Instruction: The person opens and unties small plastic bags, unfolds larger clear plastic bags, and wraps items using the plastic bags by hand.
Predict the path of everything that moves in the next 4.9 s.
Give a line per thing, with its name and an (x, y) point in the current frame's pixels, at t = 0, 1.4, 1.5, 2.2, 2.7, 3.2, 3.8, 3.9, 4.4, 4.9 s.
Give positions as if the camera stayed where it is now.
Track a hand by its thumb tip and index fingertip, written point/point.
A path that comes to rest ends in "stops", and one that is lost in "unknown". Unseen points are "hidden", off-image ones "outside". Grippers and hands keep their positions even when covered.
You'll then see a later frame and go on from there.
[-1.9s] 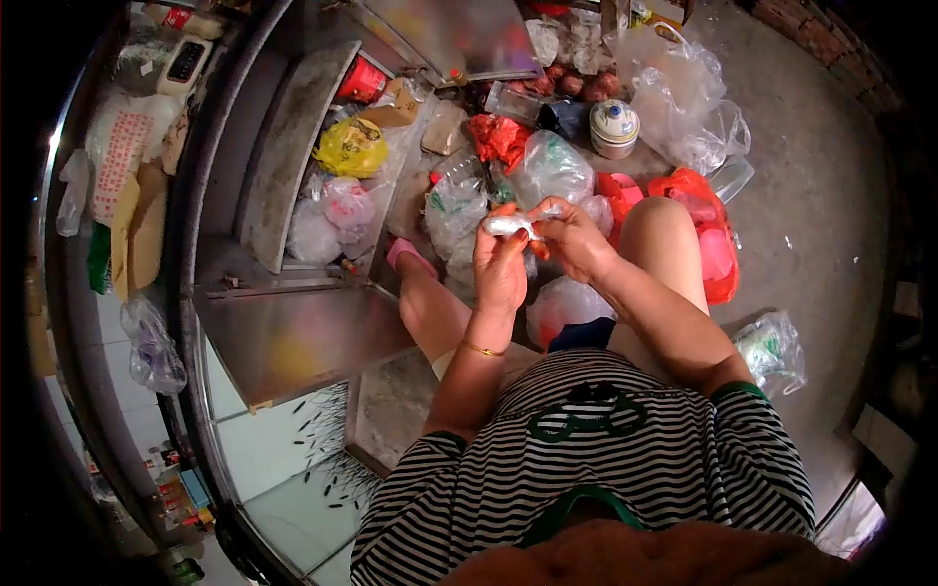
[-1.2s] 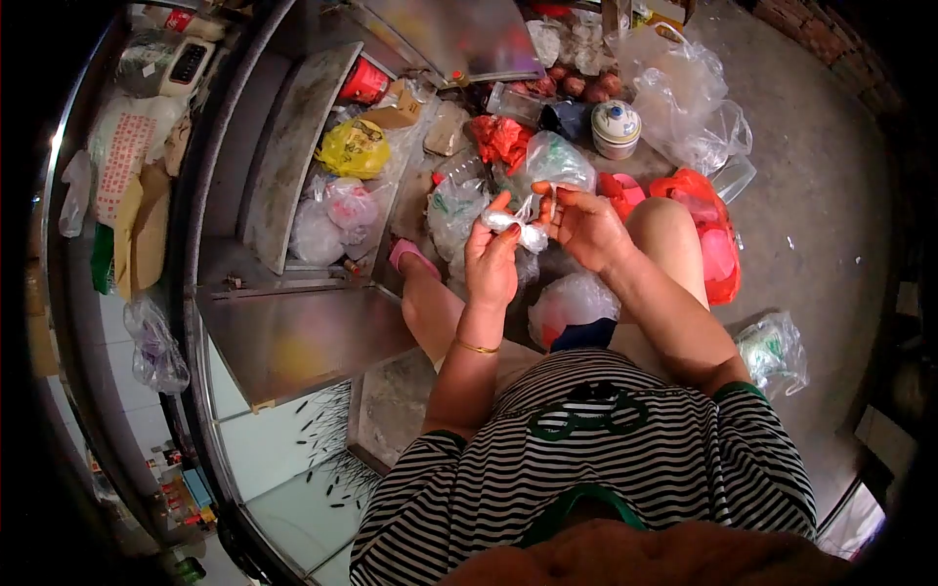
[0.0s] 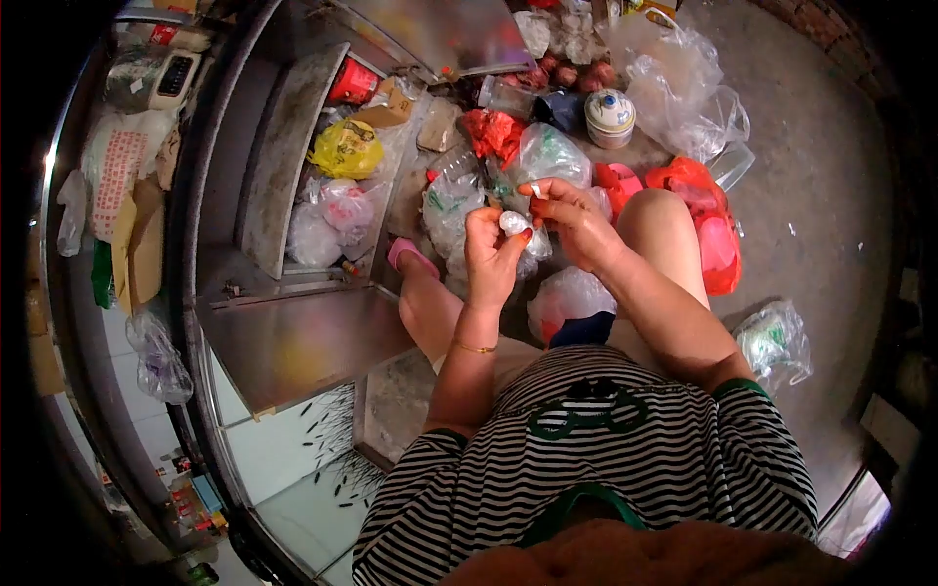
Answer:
small knotted plastic bag bundle: (514, 223) (520, 228) (519, 228) (499, 221) (521, 233) (525, 240) (520, 246) (517, 250) (536, 251) (527, 248)
left hand: (525, 232)/(509, 210) (521, 238)/(520, 224) (518, 237)/(518, 227) (501, 229)/(493, 213) (515, 242)/(513, 226) (527, 246)/(526, 231) (528, 247)/(523, 240) (527, 250)/(521, 246) (533, 259)/(530, 250) (529, 248)/(527, 239)
right hand: (538, 206)/(525, 193) (540, 234)/(524, 218) (538, 236)/(522, 222) (524, 237)/(522, 228) (531, 215)/(518, 197) (538, 236)/(516, 199) (537, 246)/(510, 209) (540, 249)/(509, 211) (543, 246)/(522, 215) (555, 243)/(526, 196)

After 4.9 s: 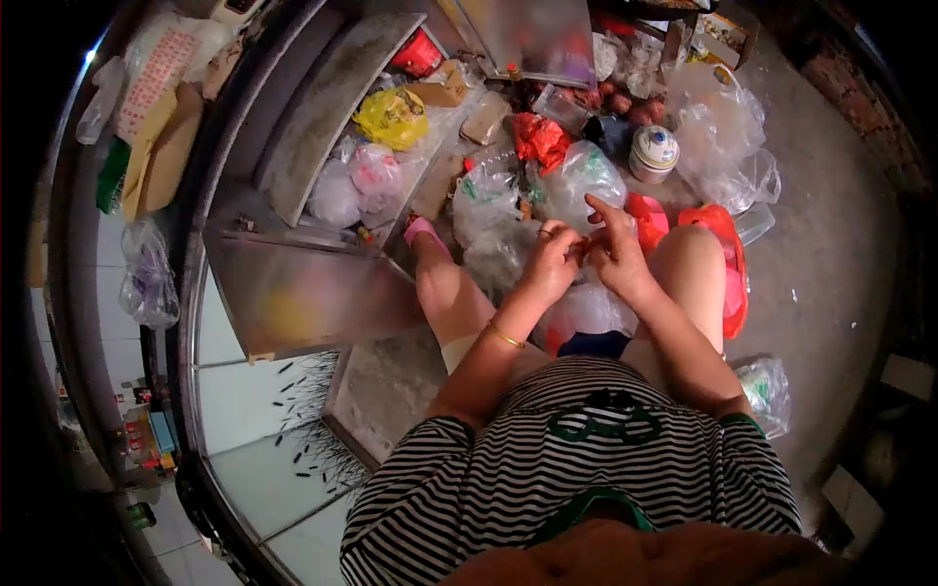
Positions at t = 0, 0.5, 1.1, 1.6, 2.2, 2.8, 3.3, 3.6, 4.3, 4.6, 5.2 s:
small knotted plastic bag bundle: (577, 249) (566, 240) (583, 244) hidden hidden (568, 229) (585, 228) (578, 228) (688, 198) (697, 196) (715, 254)
left hand: (577, 250)/(578, 241) (570, 241)/(567, 233) (586, 248)/(587, 239) (576, 234)/(575, 235) (562, 232)/(573, 235) (566, 235)/(560, 224) (588, 241)/(581, 221) (570, 233)/(566, 220) (676, 191)/(687, 173) (690, 204)/(697, 176) (611, 171)/(617, 161)
right hand: (605, 250)/(591, 199) (603, 246)/(597, 198) (603, 245)/(599, 197) (577, 253)/(581, 205) (568, 277)/(558, 234) (585, 284)/(570, 256) (605, 248)/(593, 206) (592, 250)/(585, 211) (684, 199)/(692, 173) (701, 207)/(706, 184) (719, 254)/(714, 246)

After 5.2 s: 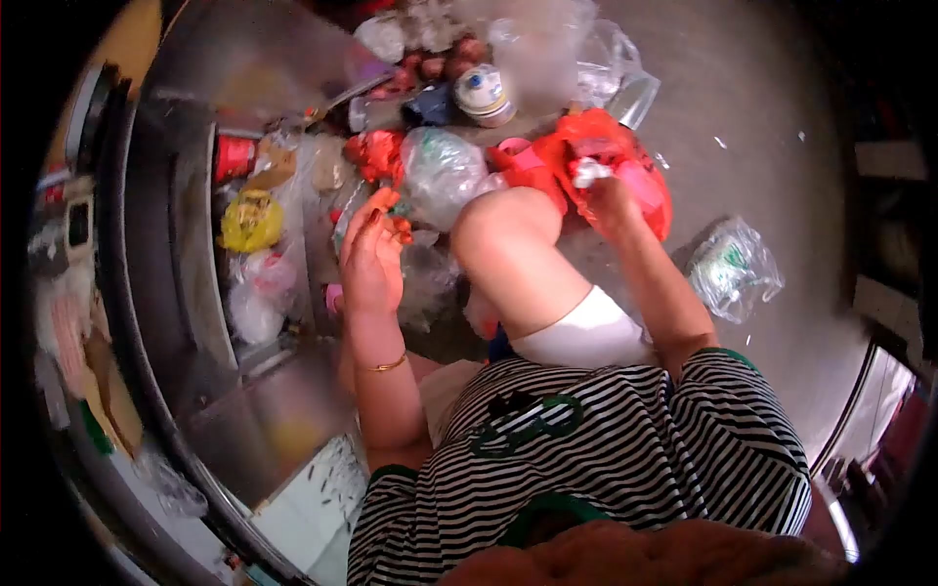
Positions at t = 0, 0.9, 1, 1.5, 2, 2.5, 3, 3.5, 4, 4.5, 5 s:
large clear plastic bag: (355, 243) (355, 243) (355, 243) (348, 233) (319, 251) (326, 263) (370, 268) (369, 261) (410, 185) (707, 113) (631, 202)
left hand: (374, 215)/(383, 190) (412, 253)/(409, 251) (394, 248)/(389, 242) (355, 244)/(355, 241) (277, 254)/(279, 248) (272, 266)/(270, 250) (339, 296)/(319, 277) (289, 291)/(293, 280) (252, 229)/(250, 204) (368, 232)/(372, 219) (407, 272)/(410, 263)
right hand: (593, 171)/(583, 165) (424, 219)/(406, 205) (426, 230)/(409, 218) (405, 222)/(390, 212) (402, 237)/(386, 231) (357, 253)/(343, 215) (386, 200)/(380, 212) (393, 173)/(392, 198) (645, 31)/(604, 34) (802, 58)/(789, 47) (739, 186)/(737, 190)

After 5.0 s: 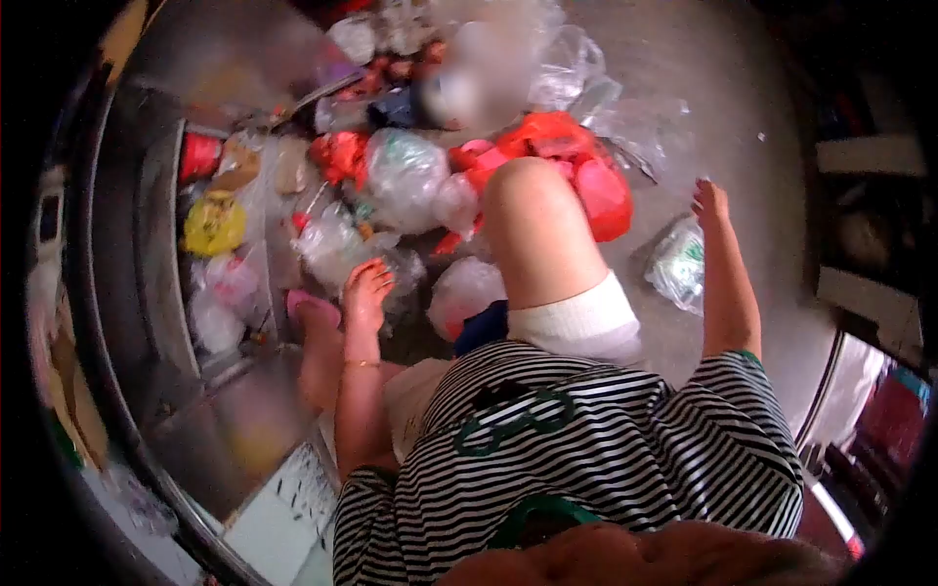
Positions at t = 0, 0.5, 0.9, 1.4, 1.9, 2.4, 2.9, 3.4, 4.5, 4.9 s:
clear plastic bag with handles: (399, 278) (399, 278) (399, 278) (399, 278) (399, 278) (383, 282) (376, 221) (373, 246) (367, 217) (370, 214)
left hand: (371, 268)/(375, 260) (429, 285)/(430, 287) (349, 269)/(348, 269) (206, 269)/(199, 263) (376, 285)/(371, 291) (383, 281)/(369, 287) (349, 249)/(349, 242) (317, 268)/(326, 246) (275, 281)/(276, 258) (338, 245)/(292, 227)
right hand: (700, 179)/(698, 184) (464, 92)/(445, 55) (355, 233)/(327, 219) (335, 246)/(318, 240) (355, 160)/(341, 158) (352, 162)/(342, 157) (347, 166)/(337, 161) (331, 233)/(321, 210) (378, 170)/(374, 181) (368, 193)/(369, 202)

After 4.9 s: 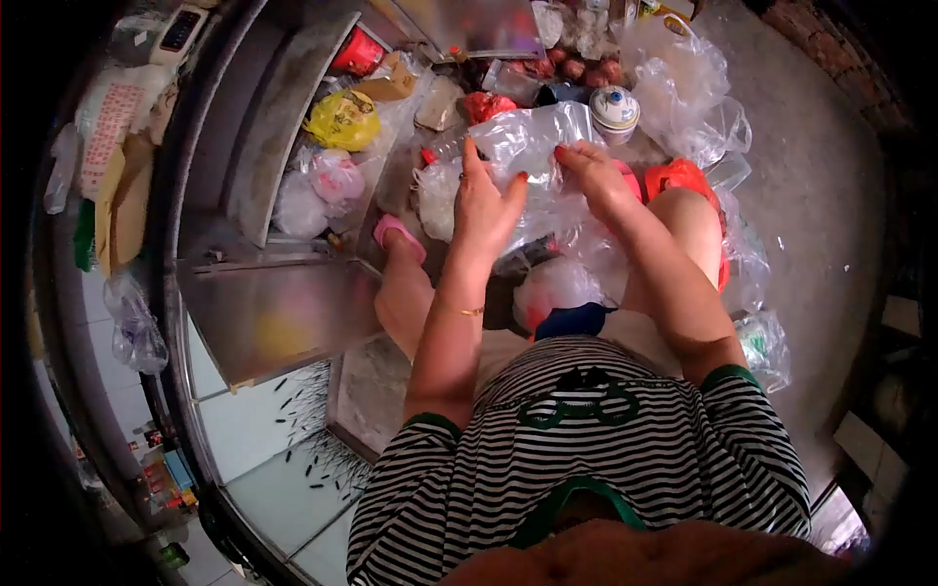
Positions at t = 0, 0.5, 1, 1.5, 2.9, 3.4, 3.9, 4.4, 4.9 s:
clear plastic bag with handles: (533, 173) (512, 164) (512, 152) (531, 140) (535, 163) (553, 142) (564, 140) (556, 132) (565, 127)
left hand: (520, 179)/(479, 143) (440, 159)/(444, 151) (406, 169)/(431, 142) (452, 213)/(458, 200) (418, 196)/(437, 178) (493, 201)/(517, 189) (510, 228)/(520, 213) (500, 191)/(496, 167) (499, 202)/(495, 183)
right hand: (558, 152)/(553, 160) (572, 131)/(562, 130) (575, 136)/(569, 140) (605, 119)/(596, 115) (617, 129)/(596, 110) (594, 127)/(548, 135) (586, 132)/(574, 125) (584, 134)/(574, 117) (592, 131)/(585, 114)

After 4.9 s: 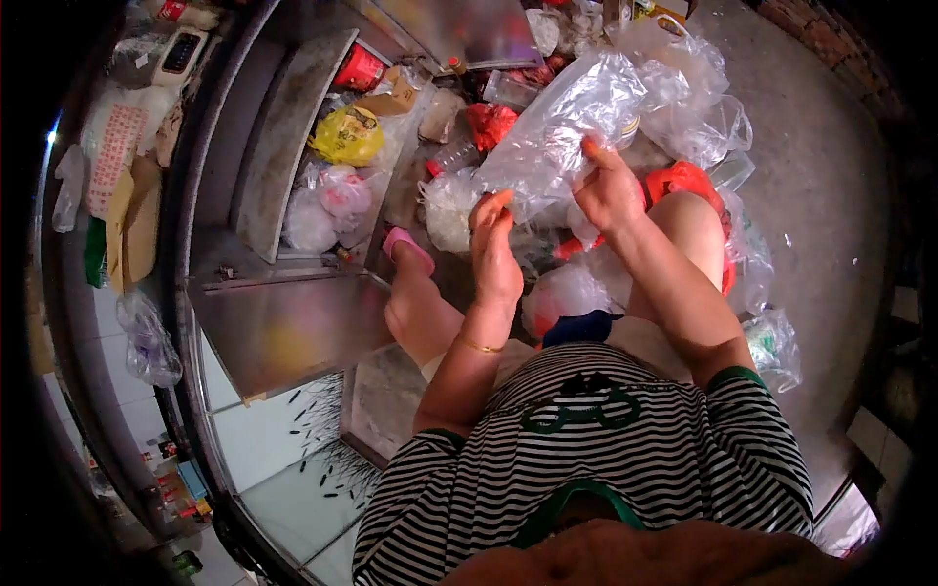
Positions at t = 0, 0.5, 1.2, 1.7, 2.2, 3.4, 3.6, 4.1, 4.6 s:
clear plastic bag with handles: (560, 139) (555, 139) (556, 135) (542, 150) (529, 153) (519, 154) (512, 155) (529, 166) (541, 160)
left hand: (499, 216)/(494, 197) (528, 200)/(531, 193) (520, 189)/(521, 170) (475, 213)/(470, 195) (480, 212)/(475, 194) (449, 210)/(453, 192) (441, 211)/(444, 193) (438, 211)/(441, 197) (524, 242)/(533, 217)
right hand: (588, 141)/(580, 123) (576, 149)/(564, 132) (583, 142)/(573, 125) (638, 111)/(615, 98) (600, 121)/(589, 125) (587, 131)/(576, 123) (595, 127)/(585, 119) (623, 126)/(606, 128) (560, 161)/(541, 158)

